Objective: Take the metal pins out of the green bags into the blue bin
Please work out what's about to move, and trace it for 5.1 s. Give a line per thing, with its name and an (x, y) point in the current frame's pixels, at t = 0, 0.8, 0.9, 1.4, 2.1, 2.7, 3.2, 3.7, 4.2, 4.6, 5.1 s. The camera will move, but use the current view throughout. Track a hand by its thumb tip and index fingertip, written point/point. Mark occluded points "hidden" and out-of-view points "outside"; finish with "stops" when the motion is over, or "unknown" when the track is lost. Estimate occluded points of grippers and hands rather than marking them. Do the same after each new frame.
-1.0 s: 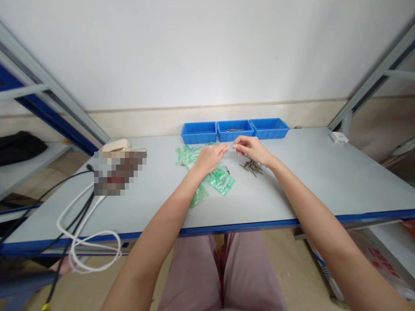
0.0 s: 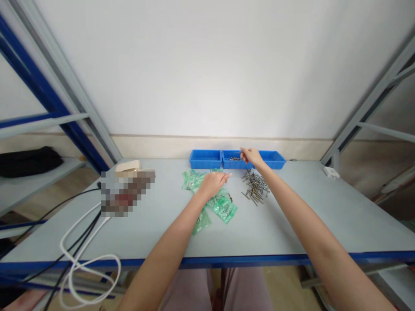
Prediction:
metal pin: (230, 197) (232, 197) (233, 195) (234, 180) (233, 177) stops
right hand: (241, 148)/(241, 161) (234, 200)/(234, 198) (236, 199)/(235, 198) (237, 180)/(234, 182) (235, 178)/(235, 177) (235, 175)/(236, 177) (234, 177)/(235, 178) (236, 173)/(238, 183) (236, 172)/(238, 182) (235, 175)/(236, 176) (235, 176)/(237, 180)

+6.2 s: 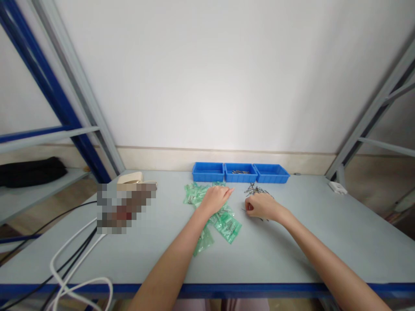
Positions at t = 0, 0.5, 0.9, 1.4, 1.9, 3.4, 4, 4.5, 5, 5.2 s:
metal pin: (247, 210) (240, 195) (240, 194) (239, 191) stops
left hand: (233, 190)/(228, 198) (239, 200)/(238, 195) (238, 195)/(234, 196) (232, 192)/(232, 194) (234, 192)/(234, 192) stops
right hand: (251, 210)/(249, 212) (243, 198)/(241, 199) (242, 194)/(239, 196) (242, 193)/(240, 193) (241, 189)/(241, 195) (244, 187)/(245, 202) (242, 190)/(242, 191) (242, 190)/(242, 189) (242, 192)/(242, 189) (243, 189)/(244, 193)

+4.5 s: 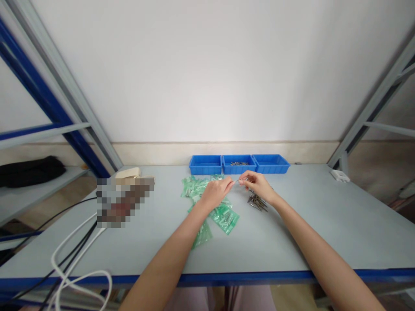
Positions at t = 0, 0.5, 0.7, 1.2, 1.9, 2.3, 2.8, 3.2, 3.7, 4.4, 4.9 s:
metal pin: (237, 181) (237, 181) (237, 181) (237, 180) (242, 172) (240, 166) hidden hidden hidden hidden hidden
right hand: (239, 182)/(239, 181) (238, 183)/(240, 181) (239, 180)/(241, 185) (239, 181)/(241, 187) (241, 168)/(244, 179) (242, 168)/(239, 171) (246, 184)/(245, 185) (244, 182)/(238, 179) (236, 176)/(238, 180) (236, 180)/(236, 182) (236, 180)/(237, 186)

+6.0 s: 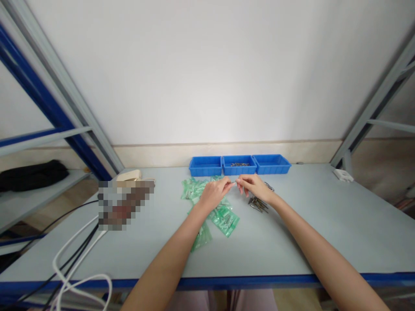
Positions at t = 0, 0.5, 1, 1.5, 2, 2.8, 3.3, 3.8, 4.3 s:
left hand: (232, 184)/(229, 186) (232, 185)/(227, 191) (228, 181)/(222, 192) (229, 182)/(223, 192) (232, 184)/(230, 179) (230, 183)/(229, 183) (231, 182)/(228, 184) stops
right hand: (236, 181)/(239, 189) (236, 181)/(240, 189) (238, 158)/(238, 157) (253, 181)/(246, 182) (237, 181)/(237, 181) (235, 178)/(239, 186) (235, 178)/(238, 186) (236, 179)/(239, 187) (235, 182)/(236, 185)

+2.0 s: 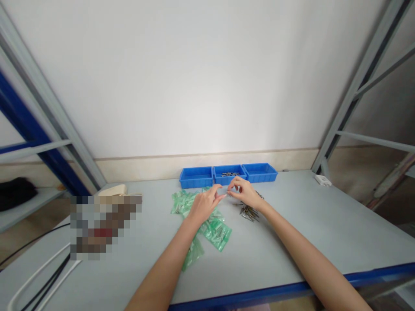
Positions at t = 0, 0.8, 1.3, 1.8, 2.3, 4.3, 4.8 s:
left hand: (224, 196)/(222, 190) (221, 194)/(221, 194) (223, 194)/(219, 195) (222, 193)/(220, 196) (221, 193)/(219, 198) (224, 196)/(219, 207) (226, 198)/(220, 207)

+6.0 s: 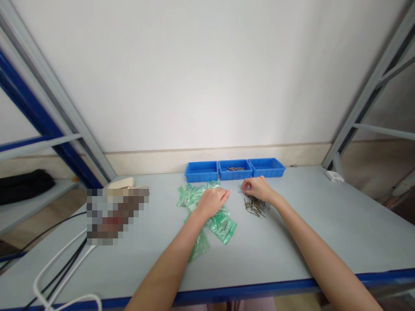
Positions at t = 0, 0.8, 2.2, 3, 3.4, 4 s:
metal pin: (242, 192) (231, 189) (231, 186) (228, 188) stops
left hand: (229, 192)/(225, 198) (229, 191)/(226, 192) (227, 188)/(225, 190) stops
right hand: (247, 190)/(244, 190) (235, 192)/(234, 186) (233, 183)/(238, 193) (230, 190)/(230, 191) stops

